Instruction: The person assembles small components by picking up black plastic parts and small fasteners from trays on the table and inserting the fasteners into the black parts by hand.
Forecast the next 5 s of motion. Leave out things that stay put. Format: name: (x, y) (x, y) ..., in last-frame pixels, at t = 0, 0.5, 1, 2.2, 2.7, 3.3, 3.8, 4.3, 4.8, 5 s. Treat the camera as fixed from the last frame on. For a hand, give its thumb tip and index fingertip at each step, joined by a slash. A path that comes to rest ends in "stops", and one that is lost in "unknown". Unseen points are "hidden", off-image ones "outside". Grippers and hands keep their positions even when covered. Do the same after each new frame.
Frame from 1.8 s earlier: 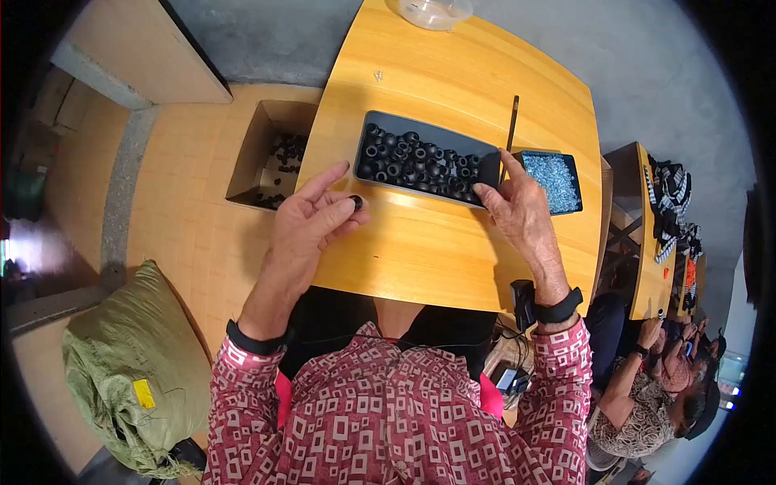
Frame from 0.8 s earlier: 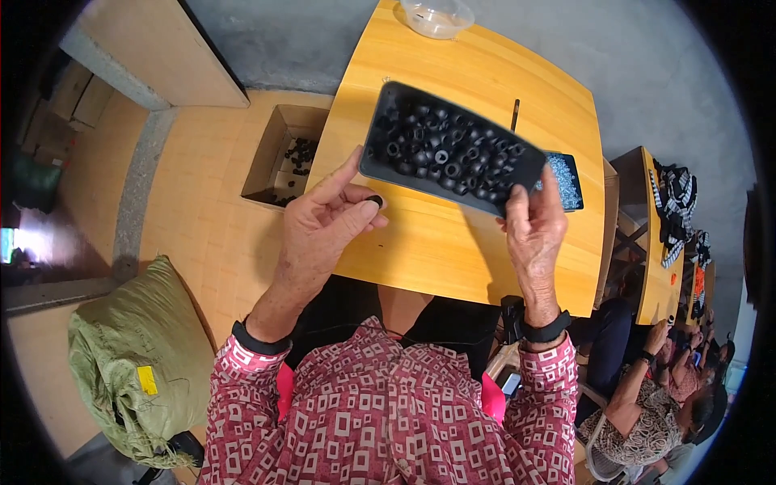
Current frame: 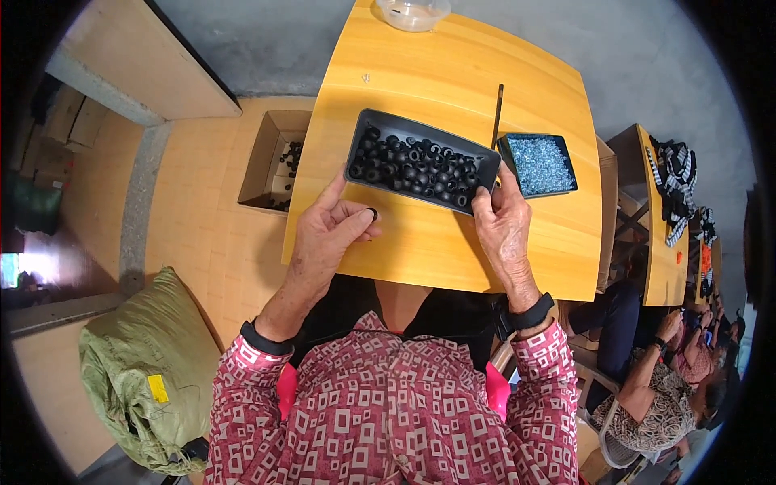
black plastic ball housing: (371, 215) (371, 215) (365, 195) (342, 188) (306, 198) (353, 181) (367, 204) (359, 189) (351, 174) (352, 174)
black plastic ball housing: hidden (401, 247) hidden (454, 153) hidden hidden hidden hidden hidden hidden
left hand: (368, 214)/(350, 172) (369, 215)/(347, 179) (360, 190)/(344, 162) (329, 181)/(341, 171) (292, 191)/(304, 176) (346, 168)/(350, 154) (360, 184)/(369, 176) (369, 183)/(365, 155) (343, 167)/(349, 152) (344, 164)/(351, 149)
right hand: (482, 191)/(494, 158) (480, 192)/(487, 162) (427, 266)/(425, 228) (455, 168)/(455, 152) (353, 237)/(348, 219) (489, 178)/(506, 160) (494, 190)/(499, 176) (487, 210)/(492, 195) (379, 306)/(369, 292) (401, 313)/(388, 299)

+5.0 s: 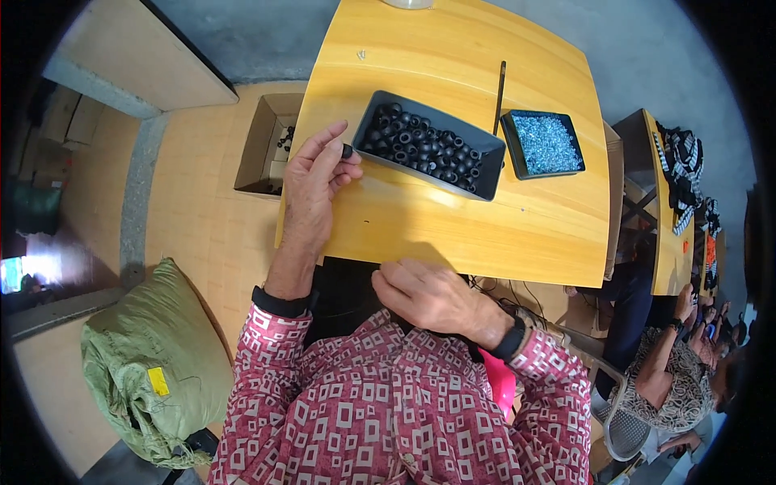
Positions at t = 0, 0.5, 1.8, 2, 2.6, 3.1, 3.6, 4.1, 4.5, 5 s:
gray rectangular tray of black parts: (429, 145) (425, 145) (424, 145) (423, 130) (427, 133) (419, 143) (436, 144) stops
black plastic ball housing: (346, 152) (349, 158) (360, 180) (356, 178) (358, 182) (360, 185) (361, 193) (361, 199) (413, 181) (400, 164)
black plastic ball housing: hidden hidden hidden hidden hidden hidden hidden (454, 151) (421, 262) hidden
left hand: (336, 141)/(344, 126) (344, 143)/(354, 129) (355, 168)/(351, 136) (348, 164)/(336, 124) (350, 170)/(337, 129) (353, 173)/(347, 140) (355, 179)/(351, 151) (353, 194)/(353, 160) (403, 177)/(414, 161) (387, 160)/(402, 147)
right hand: (400, 298)/(386, 283) (485, 172)/(502, 140) (493, 168)/(508, 128) (498, 160)/(517, 119) (501, 164)/(521, 124) (490, 164)/(502, 127) (462, 155)/(454, 141) (463, 162)/(459, 150) (469, 193)/(471, 180) (422, 319)/(405, 300)

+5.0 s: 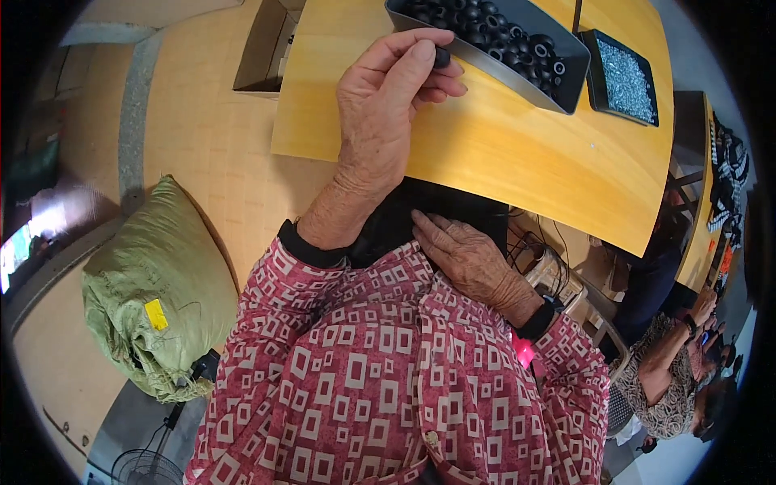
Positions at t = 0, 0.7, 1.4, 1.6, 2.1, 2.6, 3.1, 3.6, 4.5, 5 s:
black plastic ball housing: (440, 57) (461, 167) (438, 111) (435, 117) (440, 124) (462, 131) (505, 153) (523, 169) (531, 156) (547, 159)
left hand: (421, 49)/(444, 35) (443, 147)/(479, 141) (436, 105)/(440, 47) (430, 112)/(438, 62) (434, 120)/(446, 72) (451, 126)/(464, 103) (499, 152)/(505, 138) (517, 169)/(521, 152) (529, 157)/(531, 144) (542, 159)/(547, 144)
right hand: (440, 259)/(422, 234) (419, 244)/(420, 227) (576, 69)/(586, 46) (549, 73)/(552, 57) (533, 71)/(536, 67) (598, 144)/(606, 135) (566, 141)/(576, 123) (599, 94)/(606, 82) (604, 93)/(608, 87) (620, 91)/(613, 84)

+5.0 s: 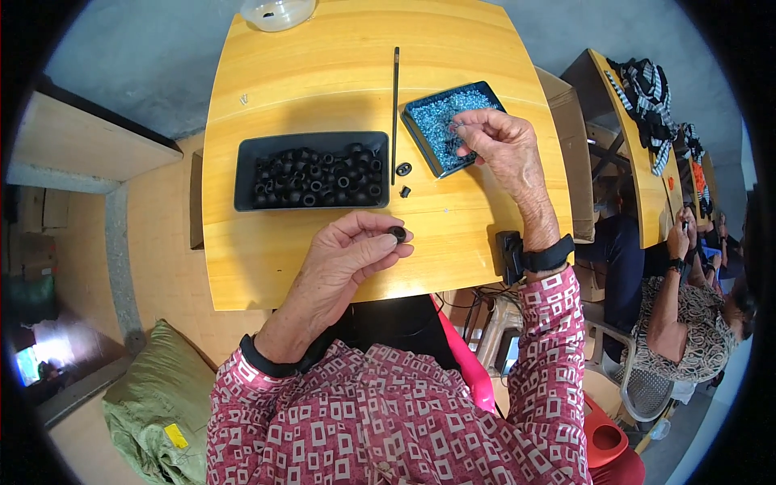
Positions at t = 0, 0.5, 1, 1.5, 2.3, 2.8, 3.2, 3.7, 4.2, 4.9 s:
black plastic ball housing: (396, 234) (394, 234) hidden hidden hidden hidden hidden hidden (432, 206) (440, 198)
small metal spring: (455, 126) (468, 126) (463, 163) (450, 179) (456, 157) (466, 142) (463, 145) hidden hidden (471, 134)
left hand: (389, 237)/(395, 221) (388, 236)/(395, 222) (429, 185)/(433, 174) (434, 179)/(444, 180) (445, 164)/(450, 158) (451, 141)/(454, 136) (449, 147)/(451, 143) (440, 147)/(441, 140) (440, 217)/(442, 195) (441, 183)/(448, 174)
right hand: (465, 129)/(458, 126) (473, 122)/(469, 118) (472, 164)/(470, 155) (462, 188)/(460, 174) (472, 163)/(470, 153) (476, 151)/(481, 141) (468, 157)/(468, 140) (483, 136)/(480, 120) (475, 127)/(471, 114) (478, 141)/(479, 135)

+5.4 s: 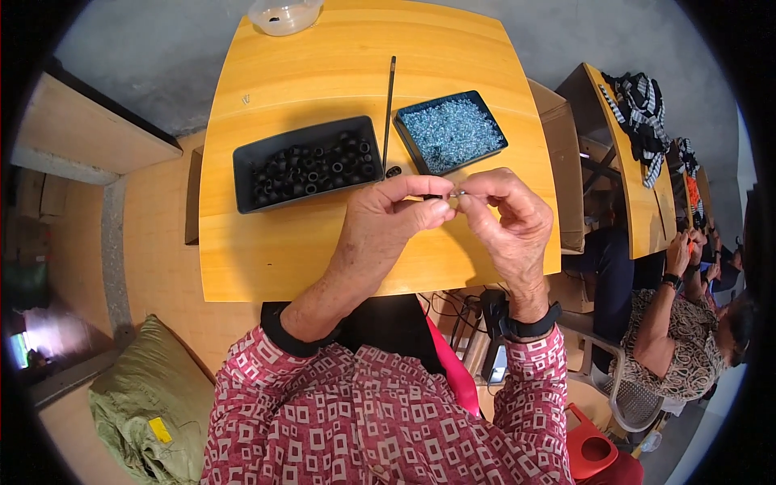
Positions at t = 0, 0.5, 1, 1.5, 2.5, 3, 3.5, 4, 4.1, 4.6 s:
black plastic ball housing: (432, 199) (447, 245) (438, 247) (433, 241) (427, 244) (419, 237) stops
small metal spring: (457, 194) (461, 239) (471, 257) (443, 270) (434, 272) (421, 277) (427, 277) (432, 269) (432, 267) (437, 259)
left hand: (438, 206)/(443, 196) (441, 258)/(446, 239) (424, 250)/(436, 232) (421, 245)/(419, 231) (413, 247)/(423, 222) (401, 236)/(415, 223) (395, 236)/(408, 229) (398, 242)/(403, 226) (394, 239)/(399, 224) (395, 240)/(401, 231)
right hand: (465, 204)/(468, 193) (466, 247)/(471, 241) (471, 260)/(481, 252) (453, 272)/(454, 269) (442, 273)/(448, 266) (432, 280)/(431, 274) (437, 277)/(439, 272) (429, 278)/(429, 273) (425, 278)/(424, 271) (442, 262)/(449, 255)

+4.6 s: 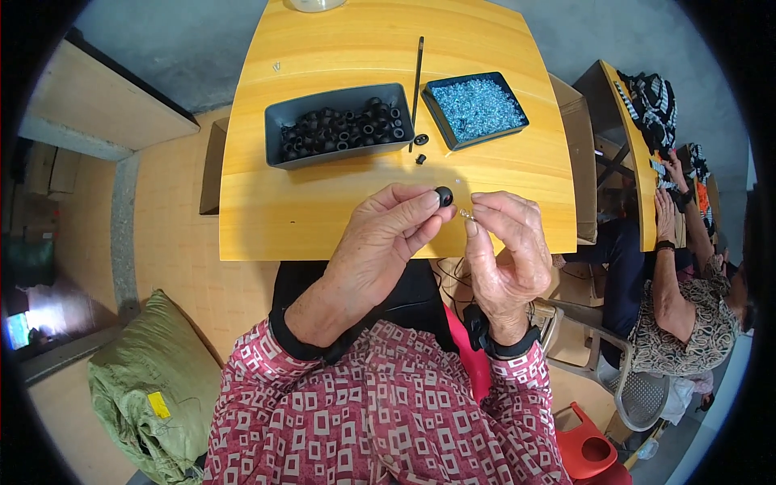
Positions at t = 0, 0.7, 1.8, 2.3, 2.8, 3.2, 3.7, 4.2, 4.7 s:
black plastic ball housing: (443, 196) (437, 209) (397, 218) (439, 230) (442, 245) stops
small black plastic plunger: (421, 159) (421, 159) (421, 168) (463, 211) (458, 219) (468, 246) (465, 248) (464, 249) (456, 242)
small metal spring: (466, 216) hidden (401, 218) (442, 228) (445, 245) (453, 247) hidden hidden hidden
left hand: (424, 198)/(430, 191) (416, 207)/(424, 207) (384, 218)/(395, 211) (422, 229)/(441, 210) (426, 245)/(444, 220) (432, 247)/(448, 230) (436, 253)/(451, 233) (438, 253)/(450, 235) (432, 246)/(444, 231)
right hand: (469, 221)/(478, 211) (444, 230)/(447, 205) (431, 169)/(432, 161) (465, 222)/(471, 206) (470, 233)/(472, 219) (473, 254)/(479, 240) (473, 256)/(476, 240) (472, 262)/(476, 248) (458, 260)/(460, 240)

